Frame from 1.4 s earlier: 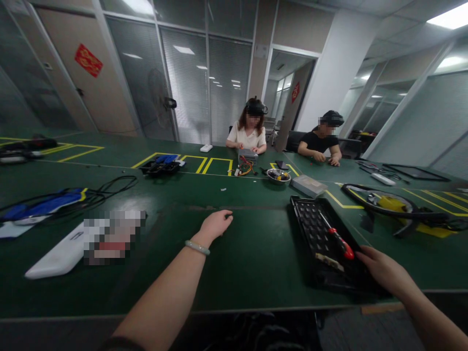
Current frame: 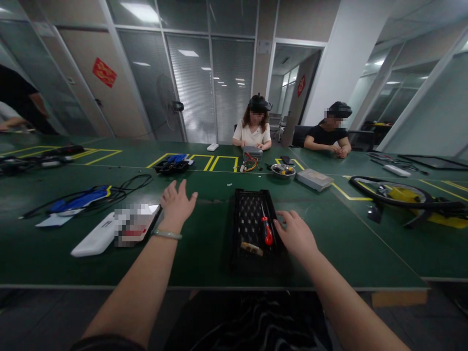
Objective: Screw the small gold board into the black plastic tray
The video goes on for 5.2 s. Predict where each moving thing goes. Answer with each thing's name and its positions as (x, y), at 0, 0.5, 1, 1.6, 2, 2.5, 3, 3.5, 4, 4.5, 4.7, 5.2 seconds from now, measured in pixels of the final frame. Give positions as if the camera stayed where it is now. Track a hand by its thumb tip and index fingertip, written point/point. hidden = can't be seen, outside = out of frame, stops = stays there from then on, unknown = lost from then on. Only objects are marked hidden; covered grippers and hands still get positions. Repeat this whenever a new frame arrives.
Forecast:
red and black screwdriver: (267, 228) (267, 228) (263, 227) (263, 226) (264, 227) (265, 226) (263, 225) (265, 220) (273, 208) stops
small gold board: (252, 249) (253, 249) (250, 242) (252, 244) stops
left hand: (197, 193)/(186, 183) (246, 248)/(251, 244) (244, 239)/(248, 237) (246, 242)/(250, 239) (247, 242)/(250, 238) (247, 240)/(250, 238) (247, 237)/(246, 234) (248, 239)/(246, 236) (254, 246)/(258, 251) (267, 254)/(265, 257) (267, 252)/(266, 259) (251, 231)/(250, 232)
right hand: (276, 221)/(276, 215) (274, 233)/(260, 233) (274, 228)/(264, 223) (271, 223)/(258, 222) (271, 223)/(259, 222) (271, 223)/(260, 223) (269, 224)/(258, 223) (270, 225)/(262, 219) (272, 216)/(272, 208) (271, 217)/(269, 211) (270, 217)/(268, 212) (271, 215)/(272, 208)

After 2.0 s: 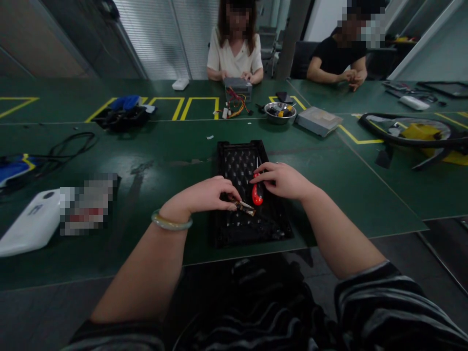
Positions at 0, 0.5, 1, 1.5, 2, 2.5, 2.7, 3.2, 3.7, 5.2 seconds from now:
red and black screwdriver: (257, 190) (259, 189) (257, 188) (259, 183) (271, 167) (270, 170) (271, 172) (272, 168) (284, 156) (281, 158)
small gold board: (244, 207) (259, 199) (244, 185) (239, 188) (249, 194) (249, 191) (249, 190) (249, 186) (245, 190) (248, 220)
left hand: (237, 209)/(241, 203) (237, 206)/(241, 202) (236, 203)/(235, 199) (238, 205)/(236, 202) (245, 215)/(252, 219) (263, 222)/(261, 224) (263, 220)/(261, 226) (241, 196)/(241, 197) (242, 205)/(242, 203) (240, 230)/(237, 234)
right hand: (266, 182)/(251, 183) (266, 182)/(252, 184) (264, 184)/(250, 183) (265, 186)/(255, 179) (269, 176)/(269, 166) (267, 177)/(264, 170) (266, 177)/(263, 171) (267, 175)/(269, 165) (277, 164)/(277, 156) (274, 166)/(275, 164)

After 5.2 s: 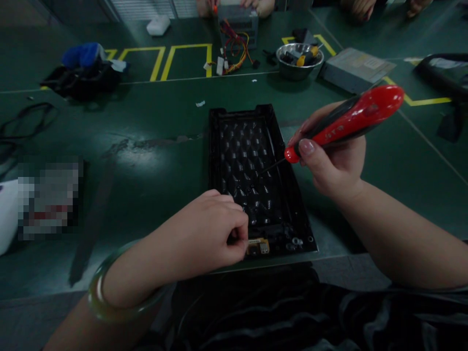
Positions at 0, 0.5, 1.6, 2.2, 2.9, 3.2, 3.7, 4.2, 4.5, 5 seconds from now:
red and black screwdriver: (333, 130) (334, 130) (335, 130) (335, 132) (337, 134) (341, 148) (289, 210) (268, 244) (266, 247) (267, 258)
small gold board: (252, 247) (254, 244) (254, 245) (254, 245) (255, 245) (254, 246) (248, 247) (239, 244) (238, 243) (238, 249)
left hand: (242, 239)/(238, 247) (242, 238)/(238, 245) (246, 239)/(242, 246) (243, 239)/(245, 244) (244, 239)/(239, 245) (240, 241)/(234, 246) (248, 235)/(243, 237) (224, 162)/(227, 154) (225, 161)/(230, 152) (227, 160)/(233, 151)
right hand: (300, 146)/(301, 142) (302, 147)/(302, 137) (301, 147)/(300, 139) (300, 153)/(300, 142) (296, 157)/(305, 155) (292, 165)/(309, 152) (274, 202)/(266, 197) (258, 234)/(250, 232) (255, 237)/(252, 236) (259, 238)/(258, 242)

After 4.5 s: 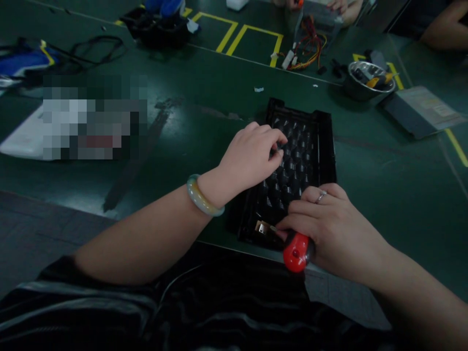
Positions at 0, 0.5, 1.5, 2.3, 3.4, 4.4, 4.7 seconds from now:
red and black screwdriver: (298, 246) (298, 256) (296, 254) outside (459, 180) (447, 179) (444, 179)
small gold board: (270, 232) (270, 237) (271, 238) (282, 228) stops
left hand: (279, 151)/(285, 145) (280, 152)/(287, 145) (269, 147)/(290, 148) (281, 168)/(281, 168) (291, 200)/(289, 193) (271, 214)/(267, 219) (271, 211)/(266, 216)
right hand: (286, 232)/(285, 231) (292, 234)/(292, 238) (289, 233)/(292, 239) outside/(451, 165) (420, 156)/(414, 172) (405, 157)/(399, 174) (400, 158)/(395, 174)

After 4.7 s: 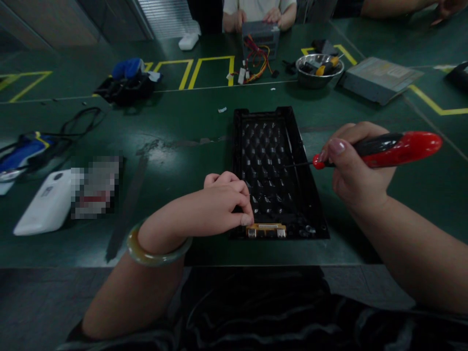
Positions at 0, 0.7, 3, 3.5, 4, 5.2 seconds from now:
red and black screwdriver: (366, 153) (388, 150) (244, 183) (242, 191) (244, 172) (311, 110)
left hand: (251, 219)/(249, 225) (252, 213)/(245, 221) (254, 215)/(251, 215) unknown
right hand: (327, 145)/(333, 158) (355, 136)/(355, 152) (216, 244)/(214, 170) (227, 241)/(229, 179) (234, 220)/(234, 164) (296, 121)/(312, 106)

